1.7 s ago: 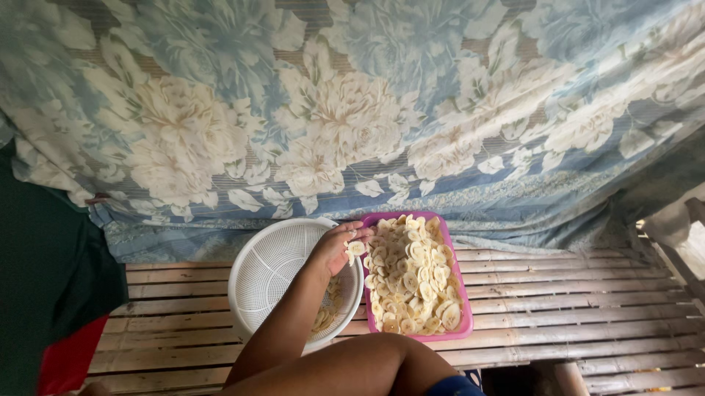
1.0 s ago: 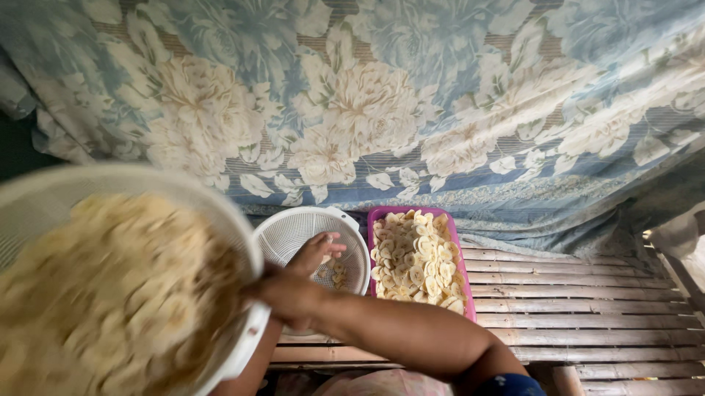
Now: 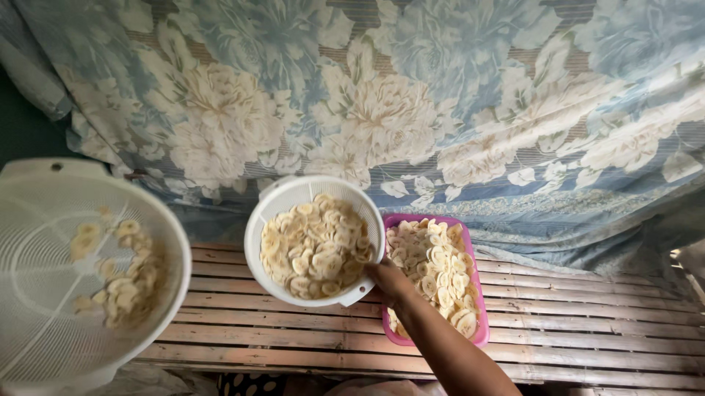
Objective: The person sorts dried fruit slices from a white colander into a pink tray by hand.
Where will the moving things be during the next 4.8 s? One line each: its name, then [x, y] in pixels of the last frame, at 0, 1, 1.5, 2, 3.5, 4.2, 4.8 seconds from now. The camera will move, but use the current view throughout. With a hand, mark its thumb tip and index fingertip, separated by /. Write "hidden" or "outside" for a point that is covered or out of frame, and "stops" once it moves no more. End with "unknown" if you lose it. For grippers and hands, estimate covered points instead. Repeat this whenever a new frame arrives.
white plastic colander: [77, 275] [304, 219] [619, 289] hidden hidden hidden hidden
white colander full of banana slices: [315, 241] [297, 258] [297, 258] [294, 249] [299, 257] stops
left hand: [61, 298]/[43, 304] [286, 249]/[276, 232] [352, 275]/[359, 268] [354, 284]/[359, 278] [339, 229]/[350, 218] [353, 227]/[356, 215] [352, 227]/[357, 213]
right hand: [364, 266]/[361, 259] [366, 233]/[381, 205] [580, 325]/[589, 317] [585, 340]/[603, 336] [357, 235]/[357, 222] [365, 234]/[364, 228] [369, 229]/[368, 225]

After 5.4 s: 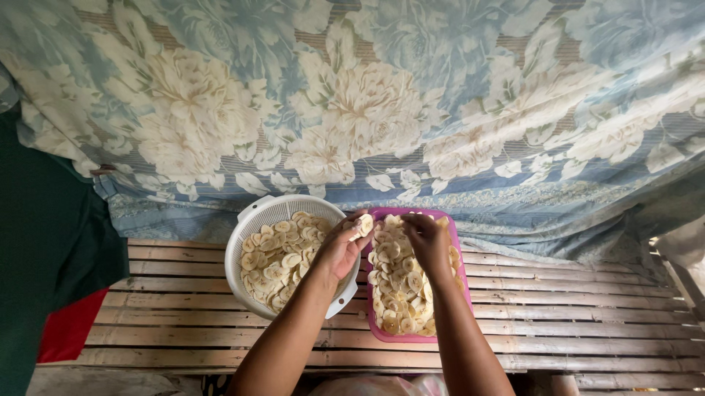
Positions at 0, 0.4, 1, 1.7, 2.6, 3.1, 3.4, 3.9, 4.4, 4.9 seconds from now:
clump of banana slices: [362, 227] [369, 226] [364, 222] [366, 214] [375, 222] [379, 211] [380, 206] [386, 205] [381, 214] [387, 219]
left hand: [359, 225]/[365, 212] [371, 228]/[376, 217] [378, 228]/[373, 213] [367, 217]/[368, 205] [385, 226]/[384, 211] [382, 213]/[381, 205] [384, 206]/[382, 199] [388, 206]/[387, 201] [380, 217]/[379, 210] [387, 224]/[386, 217]
right hand: [404, 224]/[403, 217] [377, 234]/[381, 223] [399, 216]/[406, 215] [396, 211]/[398, 210] [395, 211]/[393, 209] [406, 214]/[405, 208] [442, 210]/[443, 205] [396, 276]/[402, 241] [407, 244]/[409, 227] [432, 242]/[431, 234]

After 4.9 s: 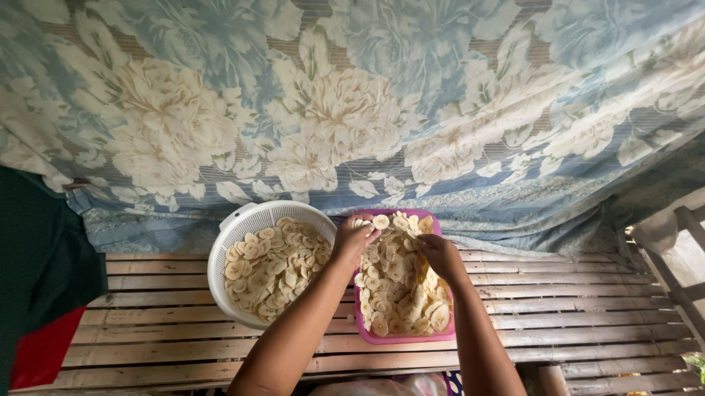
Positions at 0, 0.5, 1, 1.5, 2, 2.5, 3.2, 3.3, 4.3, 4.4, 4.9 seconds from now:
clump of banana slices: [372, 222] [371, 233] [371, 235] [372, 236] [369, 234] [372, 241] [372, 236] [372, 236] [371, 239] [379, 244] [368, 235]
left hand: [373, 227]/[371, 221] [375, 228]/[379, 220] [376, 235]/[384, 226] [377, 236]/[380, 227] [367, 232]/[370, 227] [380, 244]/[381, 233] [380, 239]/[379, 229] [378, 238]/[378, 229] [383, 241]/[382, 236] [391, 247]/[389, 240] [378, 234]/[379, 226]
right hand: [419, 242]/[417, 234] [418, 249]/[417, 242] [387, 243]/[386, 235] [388, 242]/[390, 238] [404, 243]/[405, 242] [388, 230]/[388, 234] [394, 232]/[391, 231] [393, 233]/[391, 231] [403, 255]/[403, 247] [401, 250]/[401, 242] [383, 248]/[384, 234]

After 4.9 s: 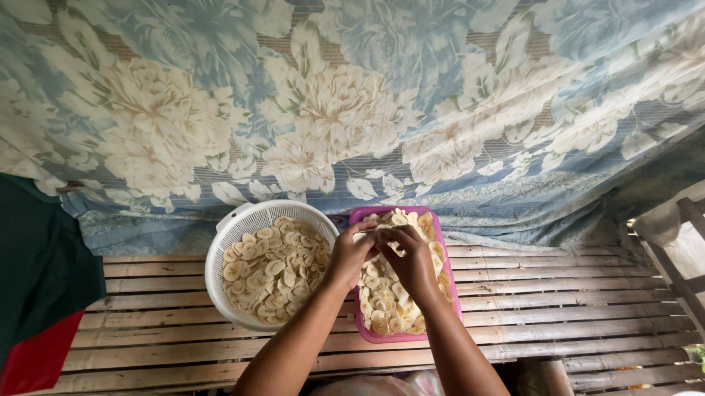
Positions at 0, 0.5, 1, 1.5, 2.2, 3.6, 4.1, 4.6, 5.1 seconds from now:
clump of banana slices: [366, 234] [361, 223] [352, 215] [346, 216] [347, 211] [348, 212] [363, 208] [362, 207] [359, 212]
left hand: [376, 232]/[377, 225] [376, 225]/[377, 220] [369, 214]/[368, 210] [362, 214]/[362, 210] [364, 214]/[361, 207] [334, 195]/[357, 196] [364, 219]/[350, 190] [353, 211]/[351, 205] [354, 215]/[350, 212]
right hand: [381, 248]/[381, 233] [388, 224]/[387, 217] [380, 217]/[377, 209] [368, 222]/[367, 211] [375, 203]/[374, 197] [350, 220]/[352, 211] [375, 203]/[370, 207] [378, 201]/[373, 205] [369, 203]/[367, 198]

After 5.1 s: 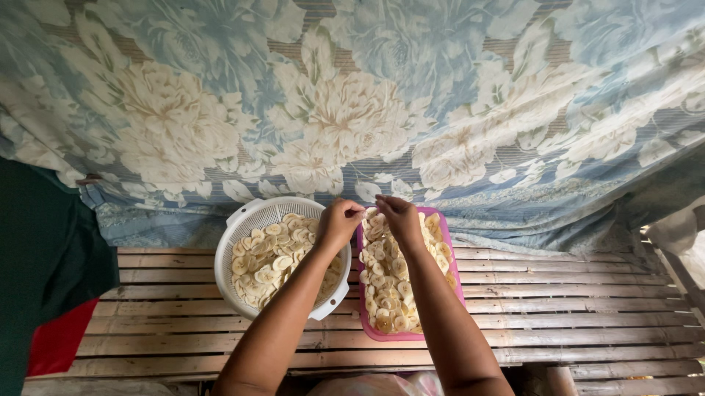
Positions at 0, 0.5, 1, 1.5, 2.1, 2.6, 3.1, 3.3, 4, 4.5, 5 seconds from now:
clump of banana slices: hidden hidden [328, 237] [334, 234] [334, 227] [343, 225] [336, 218] [345, 217] [352, 220] [335, 221] [367, 224]
left hand: [363, 213]/[360, 210] [300, 232]/[304, 223] [329, 244]/[328, 243] [326, 242]/[329, 233] [327, 226]/[337, 221] [338, 229]/[345, 217] [331, 221]/[335, 210] [343, 224]/[342, 209] [346, 224]/[349, 212] [335, 220]/[335, 210] [369, 231]/[366, 216]
right hand: [379, 201]/[377, 196] [390, 209]/[393, 206] [372, 227]/[372, 223] [345, 229]/[341, 225] [350, 232]/[348, 219] [342, 240]/[348, 227] [374, 212]/[373, 205] [351, 221]/[354, 215] [363, 218]/[358, 220] [371, 216]/[368, 219] [380, 219]/[376, 220]

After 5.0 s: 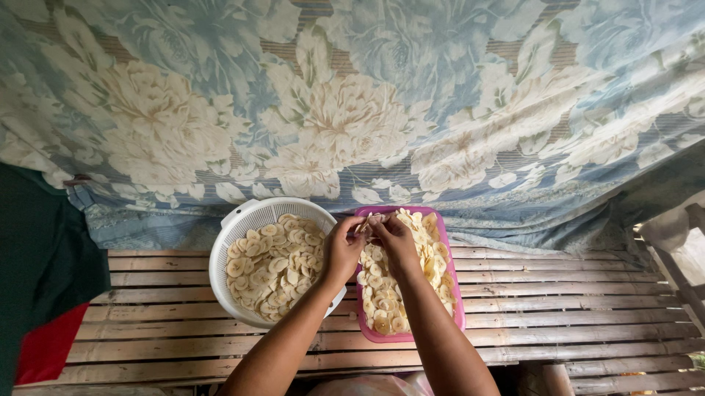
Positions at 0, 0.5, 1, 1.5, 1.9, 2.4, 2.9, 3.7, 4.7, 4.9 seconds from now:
clump of banana slices: [362, 227] [381, 209] hidden hidden hidden hidden hidden hidden hidden hidden
clump of banana slices: hidden hidden hidden hidden hidden [315, 233] [345, 243] [355, 233] [389, 245] [388, 229]
left hand: [364, 233]/[361, 218] [375, 215]/[375, 207] [318, 205]/[320, 197] [284, 245]/[285, 231] [287, 234]/[288, 231] [304, 235]/[311, 222] [332, 239]/[340, 232] [338, 234]/[345, 224] [381, 244]/[390, 240] [382, 236]/[385, 235]
right hand: [375, 221]/[372, 222] [404, 208]/[400, 211] [412, 214]/[410, 210] [383, 234]/[380, 232] [378, 238]/[375, 237] [340, 239]/[339, 230] [386, 231]/[383, 220] [375, 258]/[382, 245] [406, 247]/[406, 242] [414, 246]/[413, 242]

